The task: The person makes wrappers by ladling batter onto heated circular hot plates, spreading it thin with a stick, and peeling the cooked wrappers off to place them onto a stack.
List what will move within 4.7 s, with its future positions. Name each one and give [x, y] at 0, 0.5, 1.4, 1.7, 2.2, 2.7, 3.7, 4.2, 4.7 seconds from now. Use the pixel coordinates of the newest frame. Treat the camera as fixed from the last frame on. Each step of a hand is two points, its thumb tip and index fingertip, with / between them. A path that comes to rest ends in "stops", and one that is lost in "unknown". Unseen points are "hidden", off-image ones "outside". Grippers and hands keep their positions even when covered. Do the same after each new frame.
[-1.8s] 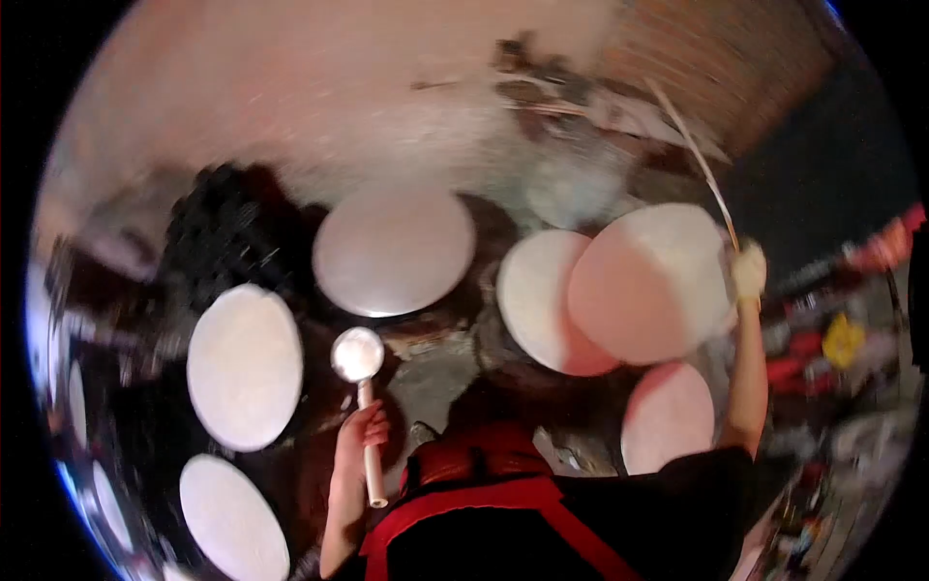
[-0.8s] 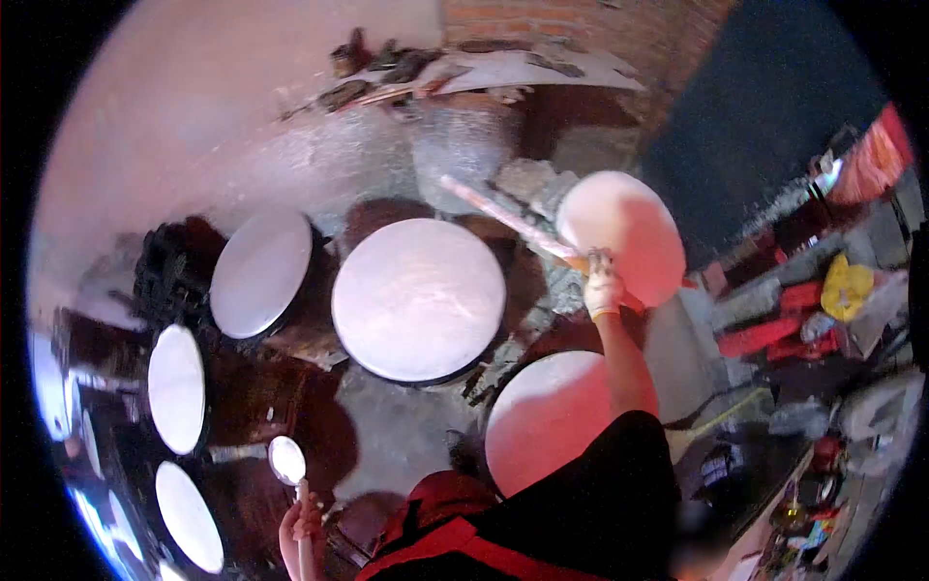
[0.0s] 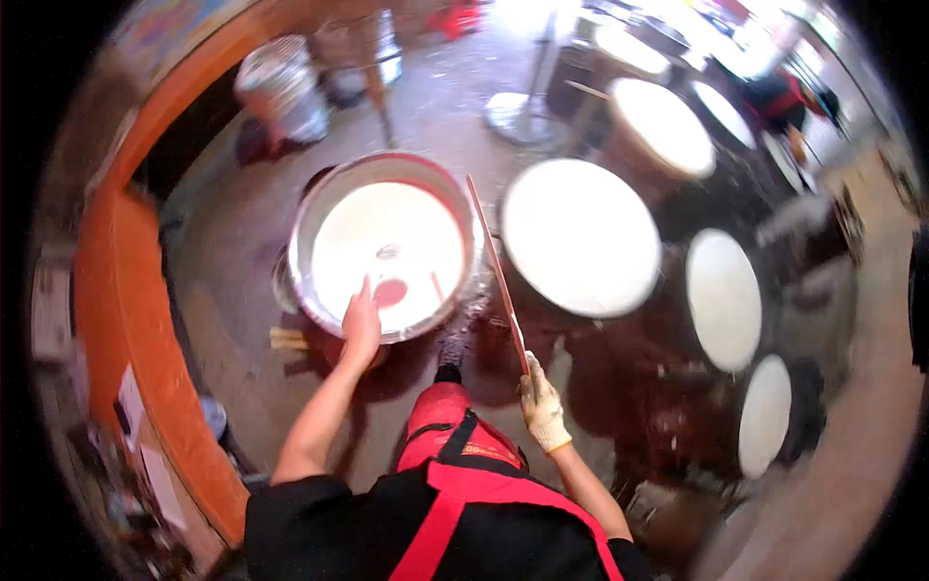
metal ladle with white handle: [370, 286] [393, 264] [210, 82] [319, 182] [726, 504] outside [787, 528] [788, 477] [779, 483]
long flat wooden spreading stick: [505, 298] [408, 247] [414, 103] [442, 200] [684, 534] outside [711, 572] [733, 556] [735, 553]
left hand: [375, 296]/[369, 275] [401, 262]/[400, 261] [207, 69]/[222, 88] [318, 166]/[330, 193] [723, 502]/[716, 505] outside [782, 534]/[780, 532] [779, 488]/[778, 485] [772, 493]/[771, 491]
right hand: [526, 381]/[533, 354] [446, 290]/[435, 259] [528, 254]/[525, 200] [521, 312]/[524, 280] [615, 567]/[638, 566] outside [707, 566]/[707, 563] [732, 556]/[731, 556] [729, 551]/[730, 552]

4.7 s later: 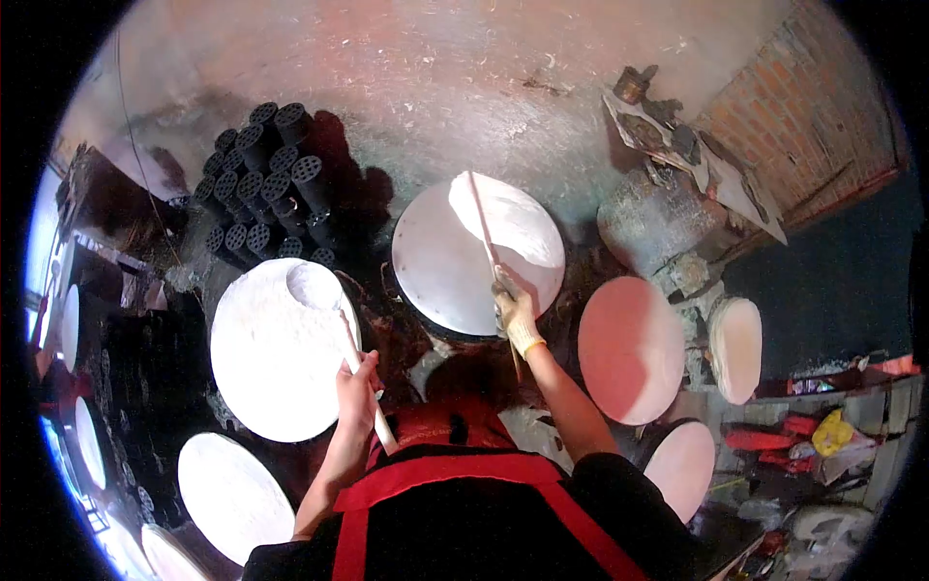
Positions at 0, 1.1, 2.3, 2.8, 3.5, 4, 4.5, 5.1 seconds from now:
metal ladle with white handle: [350, 344] [417, 398] [356, 457] [326, 508] [367, 493] [432, 462] [459, 439] [469, 379]
long flat wooden spreading stick: [495, 266] [505, 255] [506, 354] [412, 319] [481, 357] [535, 338] [576, 316] [556, 333]
left hand: [373, 353]/[371, 360] [448, 394]/[440, 396] [380, 474]/[374, 461] [353, 520]/[344, 504] [398, 506]/[396, 503] [447, 471]/[451, 472] [474, 451]/[476, 449] [478, 381]/[476, 387]
right hand: [495, 289]/[496, 275] [560, 287]/[544, 275] [501, 413]/[504, 385] [404, 337]/[410, 325] [486, 378]/[478, 371] [548, 366]/[540, 359] [571, 337]/[571, 325] [579, 382]/[578, 365]

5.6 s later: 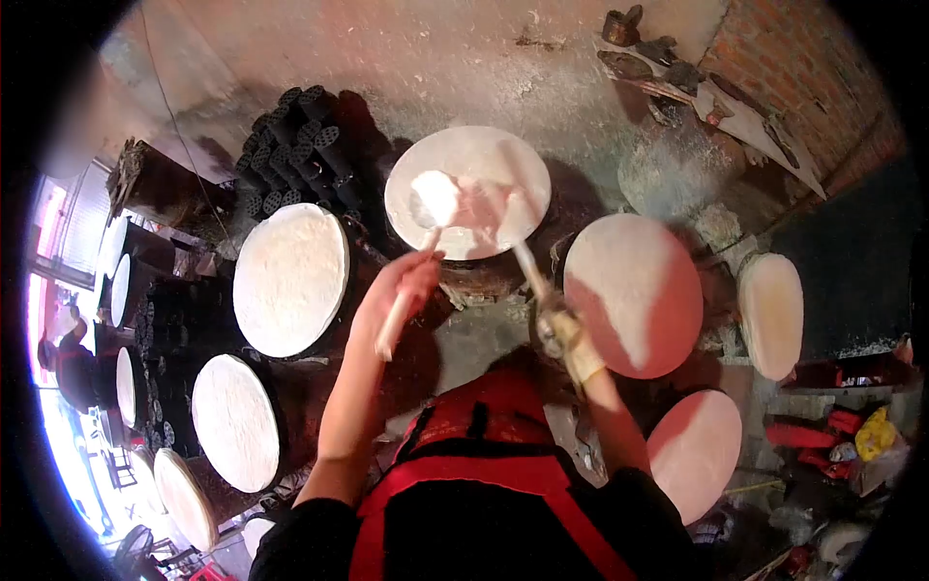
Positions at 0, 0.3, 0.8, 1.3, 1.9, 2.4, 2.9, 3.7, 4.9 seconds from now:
metal ladle with white handle: [424, 256] [411, 284] [322, 398] [241, 496] [235, 475] [239, 577] outside outside [209, 318]
long flat wooden spreading stick: [528, 264] [490, 295] [398, 288] [275, 247] [243, 222] [135, 366] [119, 459] [222, 549] [243, 265]
thin round cooked wrapper: [290, 279] [290, 279] [290, 279] [290, 279] [303, 280] [204, 336] [150, 397] [182, 508] [178, 494]
left hand: [426, 253]/[434, 255] [419, 283]/[419, 285] [332, 398]/[333, 404] [250, 498]/[250, 494] [236, 482]/[238, 472] outside/[243, 574] outside outside [214, 314]/[208, 313]
right hand: [544, 310]/[536, 298] [527, 343]/[527, 326] [454, 340]/[445, 326] [311, 271]/[310, 267] [276, 213]/[282, 206] [153, 307]/[131, 302] [103, 432]/[98, 423] [201, 522]/[200, 523] [325, 280]/[296, 261]

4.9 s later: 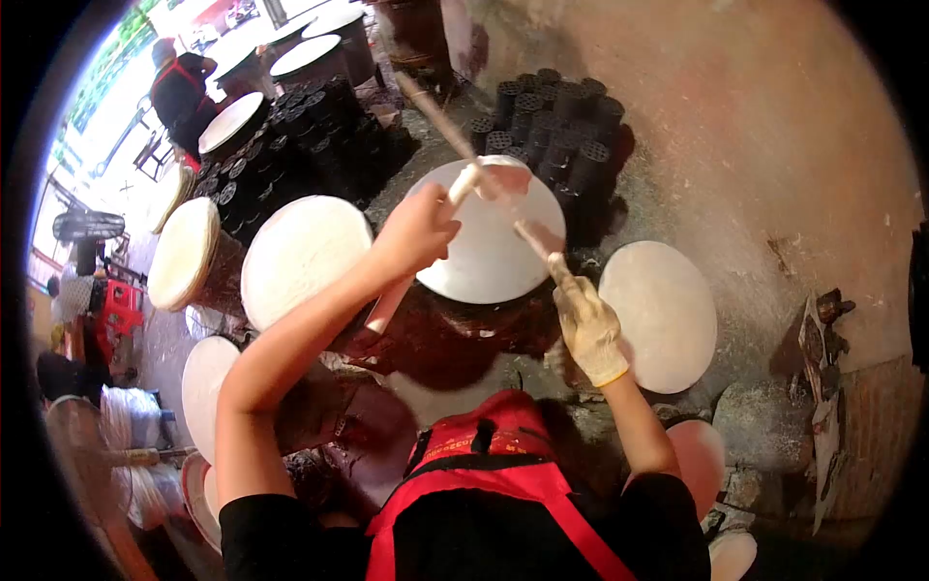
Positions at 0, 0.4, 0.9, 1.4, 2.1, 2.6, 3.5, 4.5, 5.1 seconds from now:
metal ladle with white handle: [443, 218] [521, 221] [465, 180] [373, 335] [365, 395] [408, 406] [412, 403] [309, 480] [352, 453]
long flat wooden spreading stick: [511, 211] [575, 259] [559, 262] [522, 243] [548, 236] [544, 248] [576, 258] [398, 297] [433, 322]
left hand: [456, 224]/[444, 211] [527, 228]/[521, 225] [463, 199]/[459, 193] [386, 333]/[385, 343] [382, 389]/[386, 397] [422, 395]/[428, 395] [427, 396]/[431, 399] [320, 478]/[325, 475] [365, 450]/[371, 450]
right hand: [565, 307]/[563, 270] [584, 325]/[590, 302] [552, 291]/[558, 277] [524, 269]/[525, 256] [549, 264]/[548, 248] [558, 260]/[542, 243] [583, 265]/[575, 260] [391, 318]/[390, 312] [442, 343]/[438, 341]

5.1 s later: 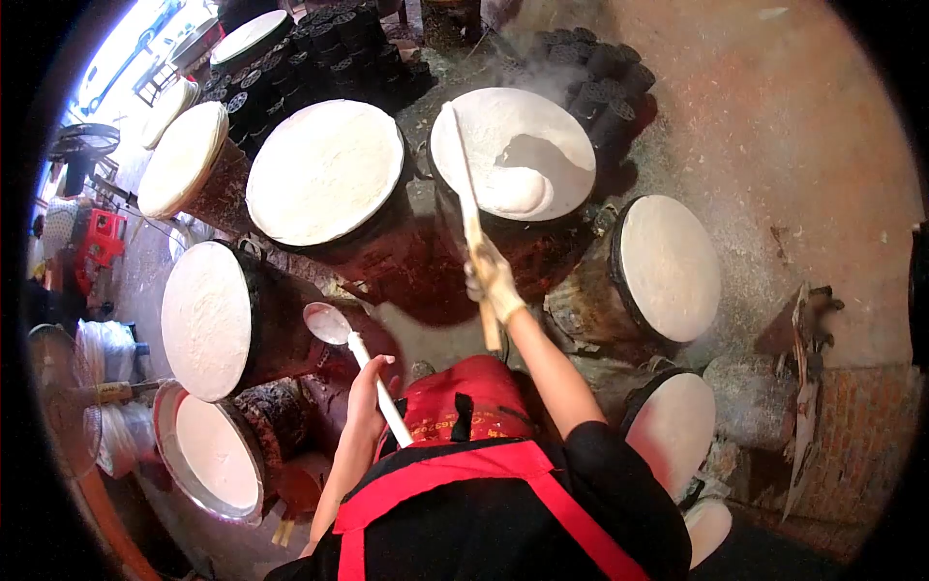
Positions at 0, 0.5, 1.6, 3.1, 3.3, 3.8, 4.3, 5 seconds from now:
metal ladle with white handle: [364, 363] [427, 321] [438, 296] [370, 301] [329, 361] [254, 393] [210, 381] [153, 407]
long flat wooden spreading stick: [472, 225] [550, 226] [577, 216] [552, 221] [456, 247] [256, 247] [180, 172] [201, 87]
thin round cooked wrapper: [325, 171] [325, 171] [325, 171] [325, 171] [325, 171] [325, 171] [300, 169] [184, 140]
left hand: [381, 360]/[387, 361] [445, 320]/[451, 324] [454, 302]/[451, 311] [384, 300]/[379, 309] [340, 358]/[336, 366] [254, 390]/[260, 387] [210, 380]/[215, 372] [151, 404]/[154, 398]
right hand: [479, 247]/[472, 247] [568, 253]/[557, 247] [575, 236]/[578, 225] [553, 262]/[551, 250] [492, 311]/[494, 289] [291, 249]/[284, 208] [238, 155]/[248, 150] [190, 107]/[196, 108]

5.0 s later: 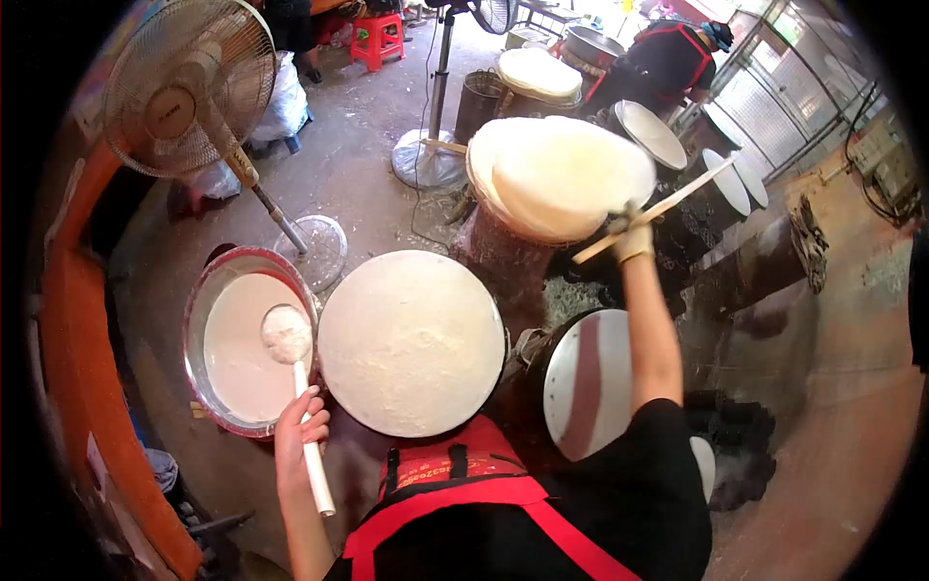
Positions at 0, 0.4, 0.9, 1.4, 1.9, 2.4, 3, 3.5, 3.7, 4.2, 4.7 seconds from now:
metal ladle with white handle: [302, 395] [308, 422] [216, 409] [236, 371] [179, 362] [116, 356] [411, 460] [657, 448] [651, 438] [677, 415] [515, 471]
long flat wooden spreading stick: [656, 209] [597, 216] [472, 285] [241, 355] [239, 379] [188, 349] [511, 457] [656, 480] [640, 477] [637, 450] [625, 439]
thin round cooked wrapper: [570, 177] [541, 176] stops
left hand: [304, 393]/[313, 389] [300, 420]/[311, 415] [220, 416]/[208, 401] [233, 362]/[240, 364] [173, 354]/[179, 359] [111, 344]/[123, 354] [412, 464]/[423, 465] [646, 460]/[652, 442] [646, 449]/[646, 437] [679, 419]/[672, 424] [522, 492]/[511, 495]
right hand: [629, 200]/[630, 211] [560, 230]/[557, 233] [457, 331]/[444, 345] [269, 385]/[256, 361] [307, 437]/[283, 408] [270, 412]/[239, 381] [517, 537]/[531, 522] [642, 513]/[644, 497] [619, 505]/[631, 493] [621, 466]/[630, 456] [618, 448]/[614, 438]

